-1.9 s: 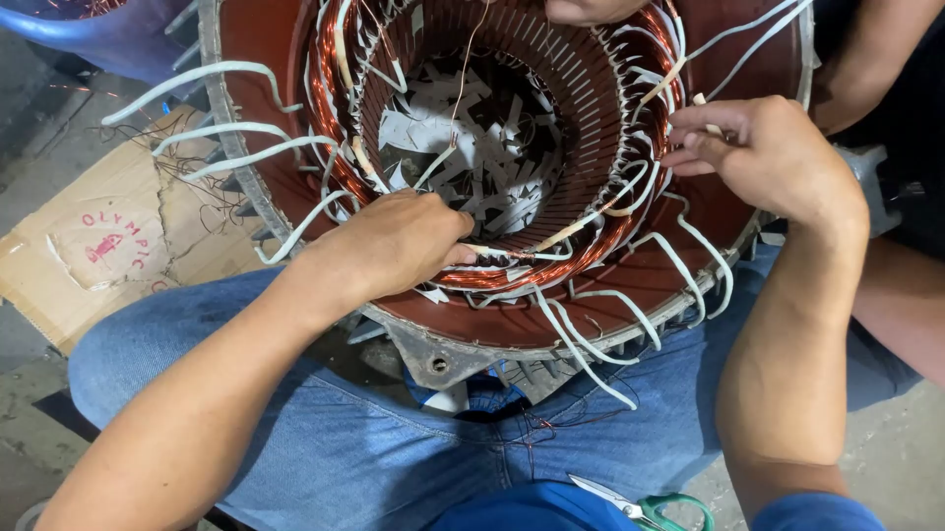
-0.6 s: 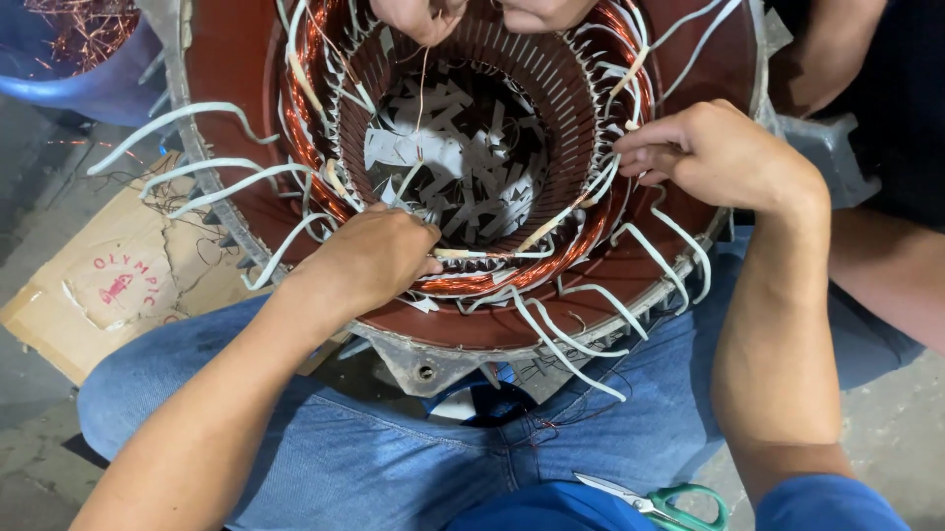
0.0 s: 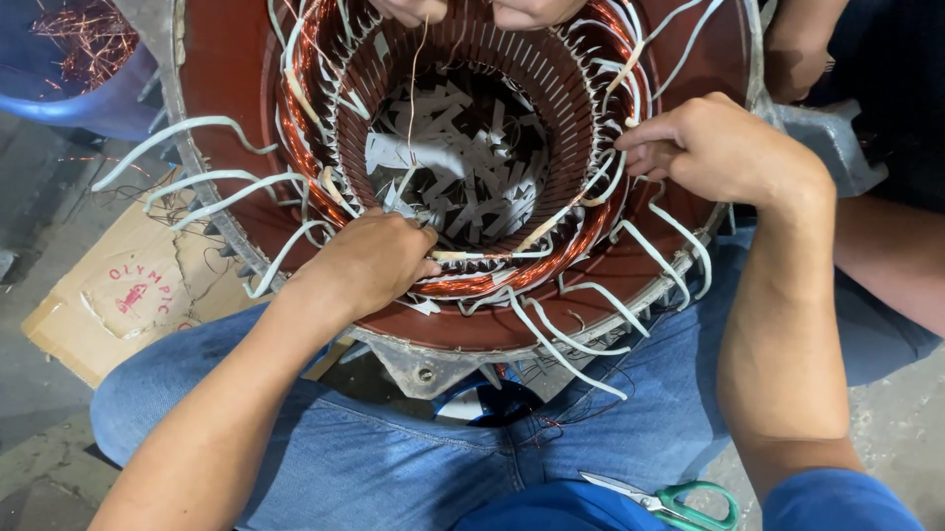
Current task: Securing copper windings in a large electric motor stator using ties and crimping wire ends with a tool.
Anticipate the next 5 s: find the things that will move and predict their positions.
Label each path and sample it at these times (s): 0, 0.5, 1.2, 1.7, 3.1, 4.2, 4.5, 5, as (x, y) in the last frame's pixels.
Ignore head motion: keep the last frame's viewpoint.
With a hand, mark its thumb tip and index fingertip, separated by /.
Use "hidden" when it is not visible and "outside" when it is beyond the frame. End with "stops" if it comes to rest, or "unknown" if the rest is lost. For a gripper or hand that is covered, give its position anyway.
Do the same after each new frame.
short cream insulation sleeve: hidden hidden (687, 92) (629, 133) (664, 76) (649, 97) stops
left hand: (434, 267)/(409, 260) (436, 270)/(411, 269) (430, 249)/(443, 235) (423, 267)/(424, 239) (566, 232)/(544, 242) (563, 218)/(547, 231) (564, 218)/(545, 234) (524, 150)/(521, 134)
right hand: (691, 165)/(627, 144) (649, 165)/(625, 152) (692, 123)/(652, 106) (651, 163)/(605, 139) (663, 102)/(627, 66) (638, 121)/(615, 91) (636, 124)/(615, 93) (636, 124)/(618, 99)

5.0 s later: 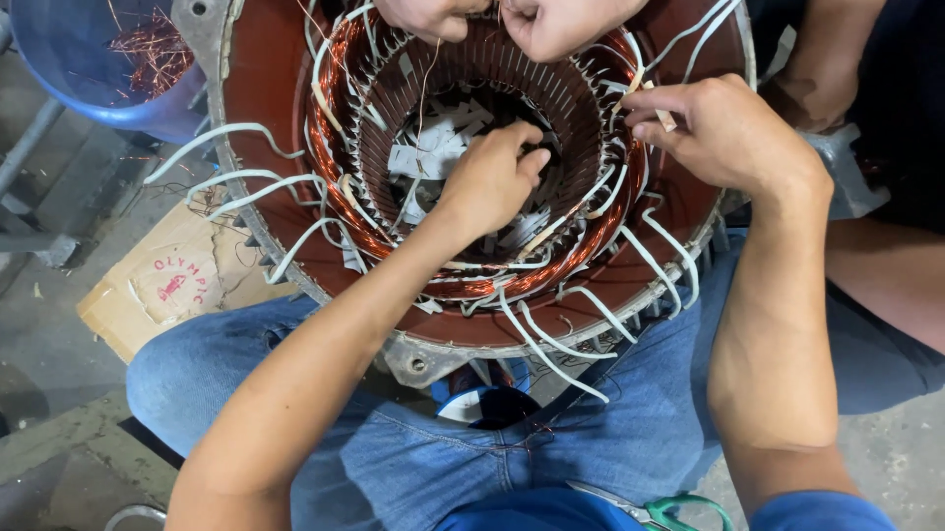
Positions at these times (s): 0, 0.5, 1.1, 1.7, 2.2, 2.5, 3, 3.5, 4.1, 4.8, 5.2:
short cream insulation sleeve: (661, 111) (659, 112) (661, 120) hidden hidden hidden hidden hidden hidden hidden (671, 35)
left hand: (538, 157)/(536, 142) (545, 116)/(537, 78) (516, 110)/(473, 32) (509, 121)/(485, 50) (507, 115)/(492, 41) (521, 129)/(516, 88) (663, 136)/(610, 113) (652, 171)/(626, 134) (671, 187)/(639, 128) (655, 136)/(627, 110) (599, 103)/(549, 53)
right hand: (648, 132)/(632, 107) (647, 134)/(629, 105) (648, 138)/(629, 110) (529, 79)/(518, 32) (527, 78)/(512, 30) (640, 100)/(617, 78) (656, 77)/(651, 48) (638, 67)/(640, 41) (644, 39)/(627, 44) (639, 16)/(622, 24) (646, 44)/(636, 25)

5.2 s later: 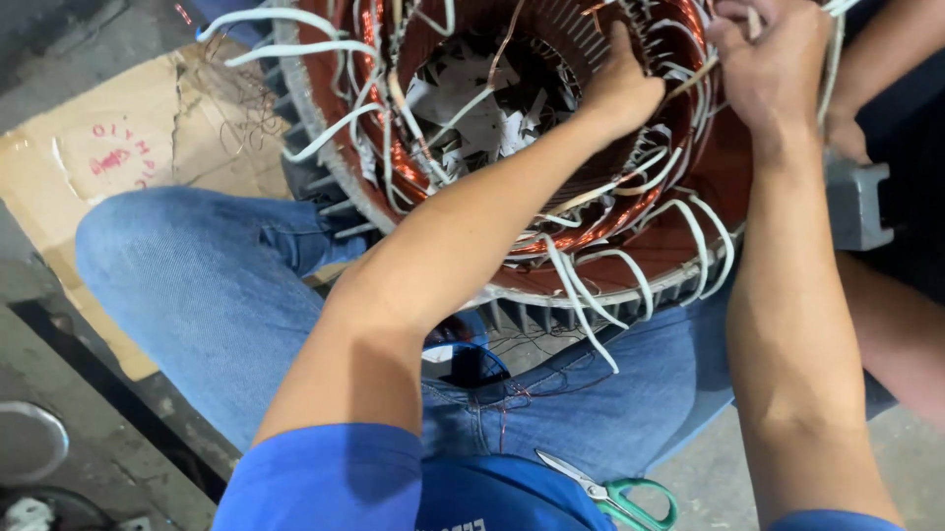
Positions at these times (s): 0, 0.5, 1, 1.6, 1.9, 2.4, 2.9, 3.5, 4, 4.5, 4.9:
short cream insulation sleeve: (754, 22) (759, 2) hidden hidden hidden hidden (730, 16) (762, 13) (752, 38) (737, 49) (730, 63)
left hand: (651, 82)/(614, 19) (537, 64)/(546, 54) outside outside outside outside (566, 48)/(574, 43) outside outside outside outside
right hand: (728, 25)/(725, 3) (733, 2)/outside unknown

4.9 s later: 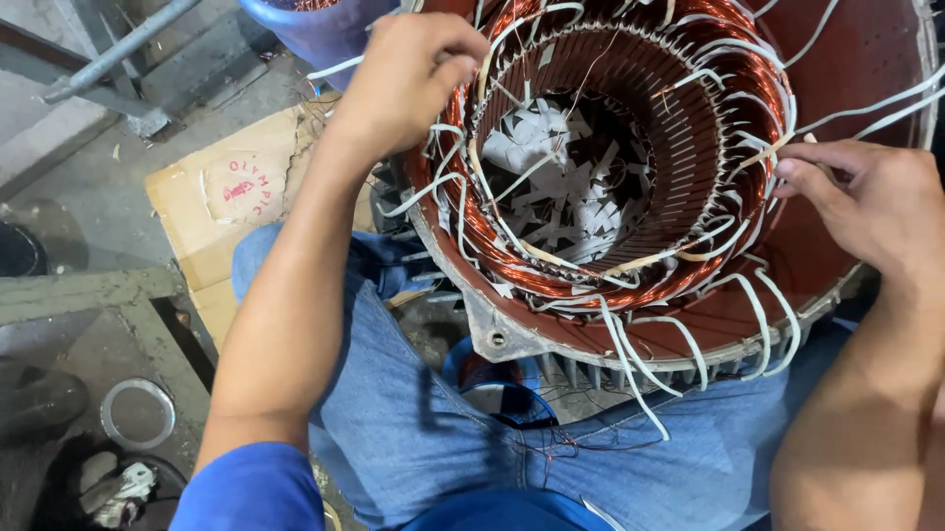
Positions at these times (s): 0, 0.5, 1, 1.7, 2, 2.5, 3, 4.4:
short cream insulation sleeve: (818, 155) (837, 132) hidden hidden hidden hidden hidden (611, 223)
long copper lead with white sleeve: (551, 155) (551, 155) (526, 144) (519, 181) (521, 194) (504, 193) (469, 123) (470, 118)
left hand: (466, 67)/(484, 53) (472, 72)/(467, 70) (496, 201)/(504, 200) (509, 194)/(511, 174) (510, 181)/(504, 189) (464, 148)/(439, 141) (396, 10)/(404, 2) (462, 114)/(486, 90)
right hand: (790, 167)/(791, 158) (807, 160)/(804, 143) (531, 145)/(511, 148) (523, 172)/(511, 173) (528, 211)/(538, 214) (526, 207)/(534, 223) (483, 100)/(506, 109) (602, 259)/(604, 239)

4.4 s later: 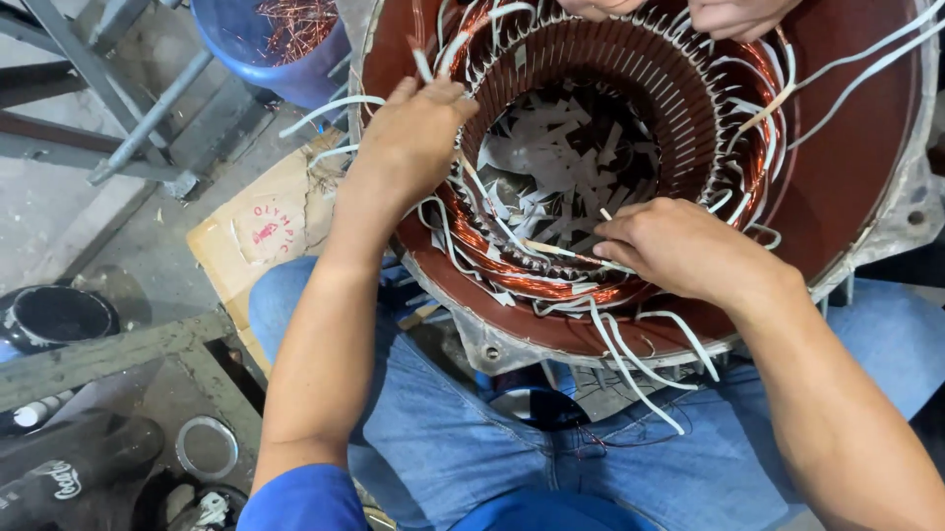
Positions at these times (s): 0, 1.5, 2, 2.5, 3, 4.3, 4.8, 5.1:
short cream insulation sleeve: (607, 215) (781, 158) (811, 142) (789, 153) (789, 153) (870, 110) (832, 118) (808, 135)
left hand: (444, 134)/(465, 107) (598, 274)/(589, 263) (637, 254)/(654, 220) (627, 290)/(663, 277) (628, 283)/(661, 268) (652, 396)/(695, 392) unknown
right hand: (603, 252)/(603, 233) (786, 192)/(746, 157) (837, 187)/(791, 154) (827, 197)/(778, 167) (830, 196)/(780, 166) (907, 159)/(844, 129) (861, 162)/(812, 139) (846, 179)/(794, 155)

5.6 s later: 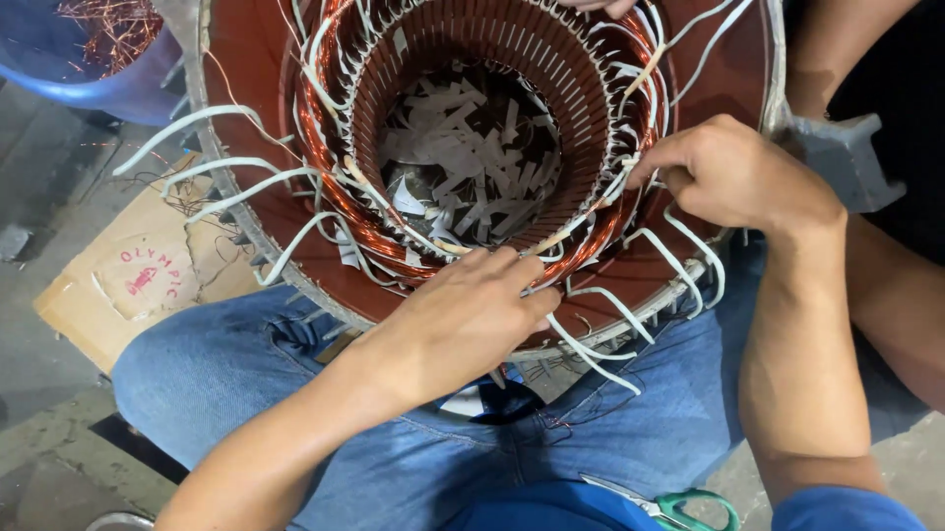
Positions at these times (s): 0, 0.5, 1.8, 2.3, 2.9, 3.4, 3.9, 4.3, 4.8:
short cream insulation sleeve: (667, 113) (650, 129) (633, 121) (637, 140) hidden hidden hidden (663, 134) (621, 105)
left hand: (533, 328)/(538, 307) (512, 320)/(531, 275) (512, 284)/(470, 290) (495, 294)/(480, 301) (498, 290)/(486, 305) (496, 290)/(484, 304) (495, 291)/(483, 301) (514, 274)/(474, 275) (423, 178)/(421, 167)
right hand: (691, 182)/(638, 178) (698, 158)/(647, 145) (639, 192)/(628, 128) (660, 204)/(635, 163) (663, 210)/(640, 173) (656, 209)/(635, 175) (659, 208)/(642, 185) (665, 175)/(643, 137) (648, 145)/(605, 119)

